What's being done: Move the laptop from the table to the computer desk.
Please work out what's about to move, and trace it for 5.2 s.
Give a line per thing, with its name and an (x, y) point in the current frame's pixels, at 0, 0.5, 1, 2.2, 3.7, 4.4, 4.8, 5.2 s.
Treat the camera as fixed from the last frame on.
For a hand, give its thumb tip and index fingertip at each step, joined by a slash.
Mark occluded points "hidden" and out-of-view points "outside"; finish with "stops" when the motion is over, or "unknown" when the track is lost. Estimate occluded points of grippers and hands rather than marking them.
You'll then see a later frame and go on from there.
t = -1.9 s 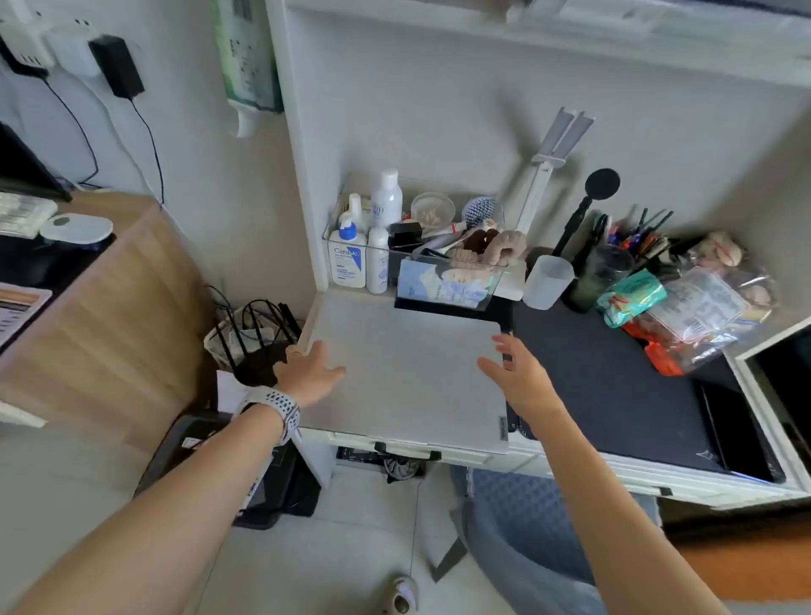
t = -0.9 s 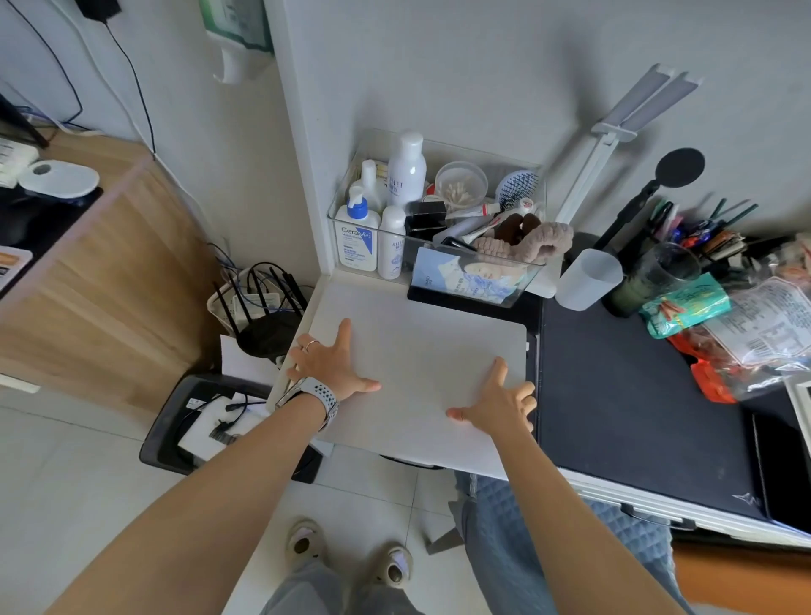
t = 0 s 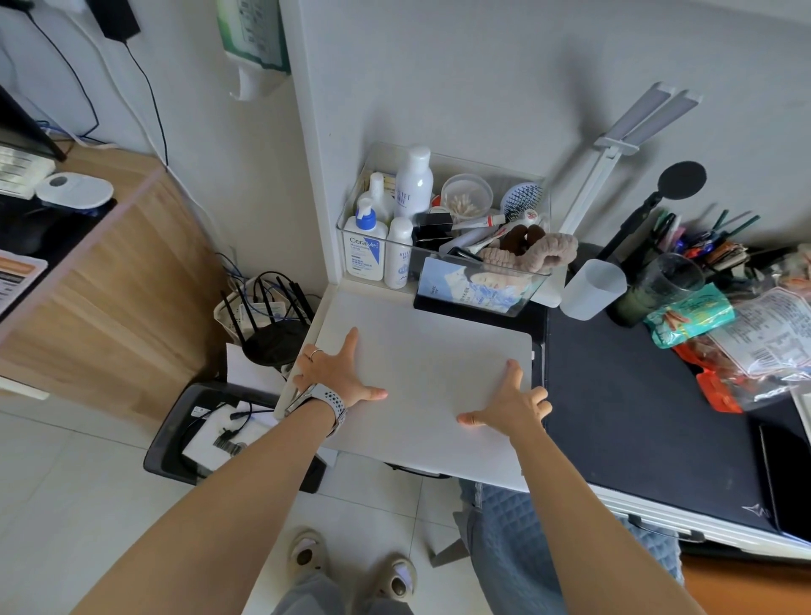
silver laptop: (422, 387) (427, 388) (403, 359) outside outside outside outside outside
left hand: (387, 395)/(352, 329) (384, 391)/(354, 320) (348, 367)/(302, 289) outside outside outside outside outside
right hand: (459, 418)/(511, 362) (468, 411)/(511, 349) (446, 378)/(491, 299) outside outside outside outside outside

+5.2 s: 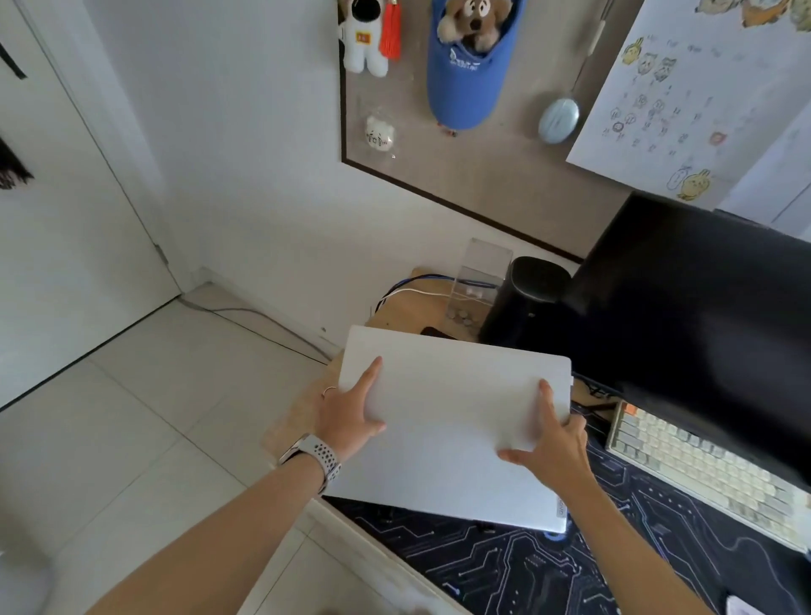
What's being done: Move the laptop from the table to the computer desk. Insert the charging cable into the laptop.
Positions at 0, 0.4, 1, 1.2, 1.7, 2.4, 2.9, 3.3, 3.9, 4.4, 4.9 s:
silver laptop: (450, 425) (443, 435) (441, 436) (441, 436) (442, 438) (438, 438) (440, 439) (457, 442) (431, 402) stops
left hand: (386, 421)/(374, 355) (379, 435)/(368, 372) (381, 436)/(369, 376) (381, 437)/(369, 379) (382, 432)/(369, 377) (414, 458)/(416, 382) (412, 457)/(415, 381) (410, 422)/(410, 360) (238, 168)/(234, 149) outside (147, 198)/(149, 189)
right hand: (495, 453)/(540, 383) (486, 461)/(527, 391) (485, 461)/(524, 392) (484, 462)/(521, 394) (484, 460)/(523, 394) (451, 472)/(458, 390) (451, 469)/(456, 389) (432, 421)/(464, 355) (437, 165)/(415, 163) (120, 179)/(111, 176) (229, 215)/(229, 211)

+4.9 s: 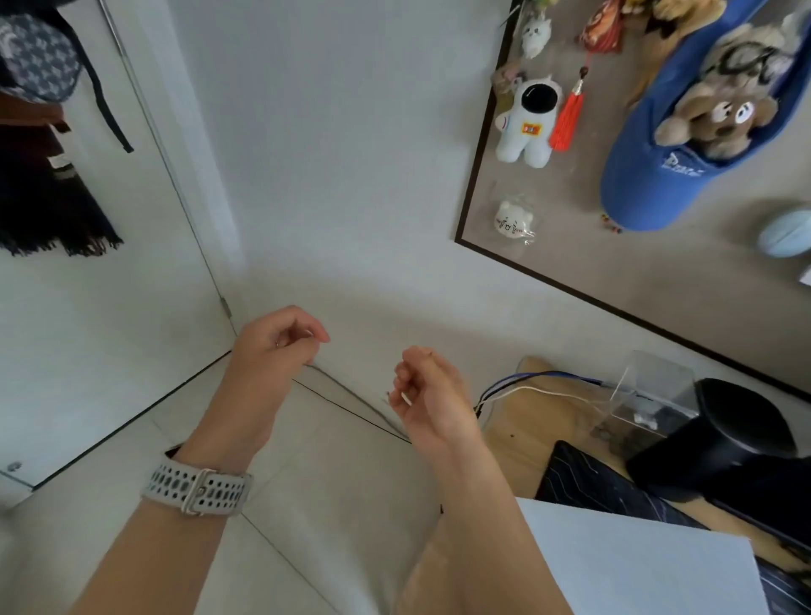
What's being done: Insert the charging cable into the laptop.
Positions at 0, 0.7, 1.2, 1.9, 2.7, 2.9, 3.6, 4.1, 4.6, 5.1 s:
silver laptop: (640, 564) (640, 564) (640, 564) (640, 564) (640, 564) (640, 564) (640, 564) (640, 564) (640, 564) (610, 602)
white charging cable: (520, 388) (520, 388) (520, 388) (516, 374) (528, 340) (515, 331) (503, 397) (491, 431) (488, 420) (497, 416)
left hand: (316, 348)/(329, 345) (455, 308)/(455, 308) (484, 395)/(484, 395) (523, 365)/(509, 370) (503, 333)/(501, 347) (506, 336)/(509, 347) (507, 440)/(488, 447) (502, 494)/(516, 478) (520, 508)/(531, 513) (520, 512)/(529, 520)
right hand: (400, 357)/(408, 360) (482, 339)/(481, 335) (492, 402)/(505, 398) (473, 397)/(478, 390) (518, 346)/(509, 341) (506, 352)/(503, 350) (519, 437)/(500, 419) (467, 530)/(454, 516) (484, 510)/(465, 505) (479, 521)/(472, 503)

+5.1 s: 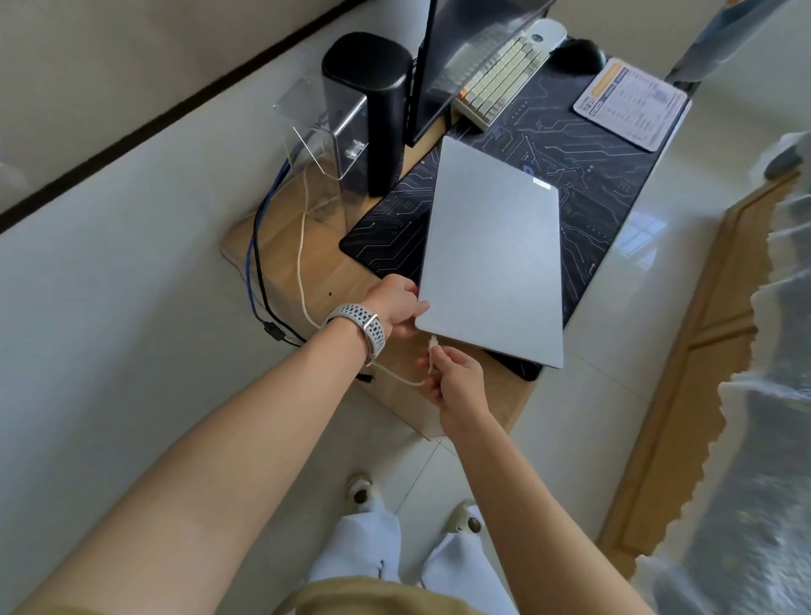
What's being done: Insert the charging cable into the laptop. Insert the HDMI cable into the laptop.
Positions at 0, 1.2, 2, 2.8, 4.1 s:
white charging cable: (304, 304) (305, 299) (286, 293) stops
black HDMI cable: (264, 292) (264, 292) (248, 301) (229, 265) (176, 192)
left hand: (425, 306)/(428, 300) (425, 305)/(427, 303) (246, 283)/(250, 300) (249, 269)/(259, 292) (246, 222)/(260, 224)
right hand: (434, 350)/(418, 354) (437, 340)/(431, 363) (323, 320)/(337, 267) (308, 313)/(300, 279) (245, 270)/(249, 287)

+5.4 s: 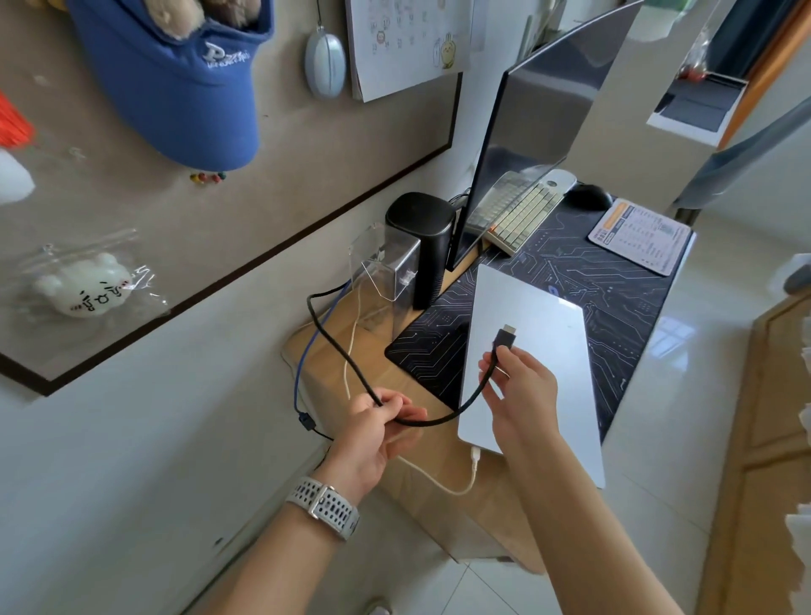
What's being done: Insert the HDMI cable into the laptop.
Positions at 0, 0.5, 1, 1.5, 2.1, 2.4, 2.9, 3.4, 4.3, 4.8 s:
black HDMI cable: (367, 387) (362, 396) (363, 421) (348, 444) (349, 455) (350, 452) (350, 457) (352, 457) (351, 459) (327, 436)
left hand: (397, 399)/(408, 405) (441, 391)/(451, 420) (467, 417)/(459, 421) (467, 420)/(464, 429) (465, 419)/(459, 434) (465, 418)/(457, 422) (467, 419)/(454, 419) (466, 420)/(455, 420) (466, 419)/(460, 427) (451, 399)/(445, 413)
right hand: (500, 354)/(490, 347) (522, 394)/(513, 385) (505, 482)/(498, 476) (482, 485)/(478, 475) (483, 482)/(475, 471) (486, 484)/(475, 472) (482, 482)/(472, 471) (485, 484)/(481, 472) (485, 476)/(484, 469) (492, 437)/(502, 472)

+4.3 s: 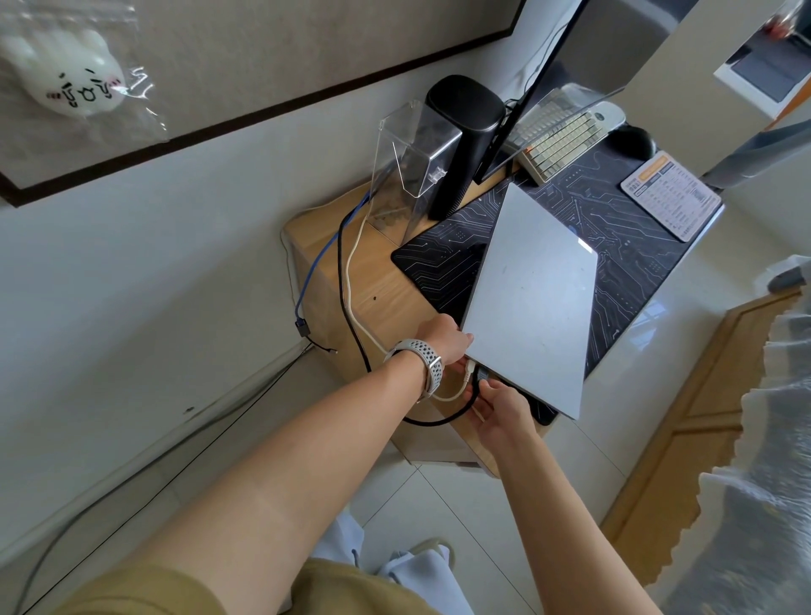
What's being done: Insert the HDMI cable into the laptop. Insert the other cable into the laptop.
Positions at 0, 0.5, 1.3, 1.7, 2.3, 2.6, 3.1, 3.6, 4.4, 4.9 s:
black HDMI cable: (357, 342) (336, 315) stops
blue Ethernet cable with USB adapter: (305, 281) (305, 281) (308, 275) (305, 284) (294, 287) (288, 293) (314, 303) (411, 344) (397, 339) (392, 346)
left hand: (468, 333)/(459, 341) (461, 309)/(451, 323) (300, 285)/(292, 292) (301, 298)/(302, 298) (295, 277)/(296, 289) (292, 253)/(298, 268) (304, 252)/(312, 260) (443, 310)/(437, 312) (452, 371)/(447, 357) (443, 376)/(439, 364)
right hand: (475, 389)/(476, 381) (492, 354)/(492, 387) (396, 311)/(380, 321) (378, 306)/(363, 318) (348, 320)/(334, 318) (319, 353)/(310, 338) (353, 387)/(348, 374) (437, 356)/(421, 355) (556, 367)/(552, 362) (555, 393)/(548, 398)

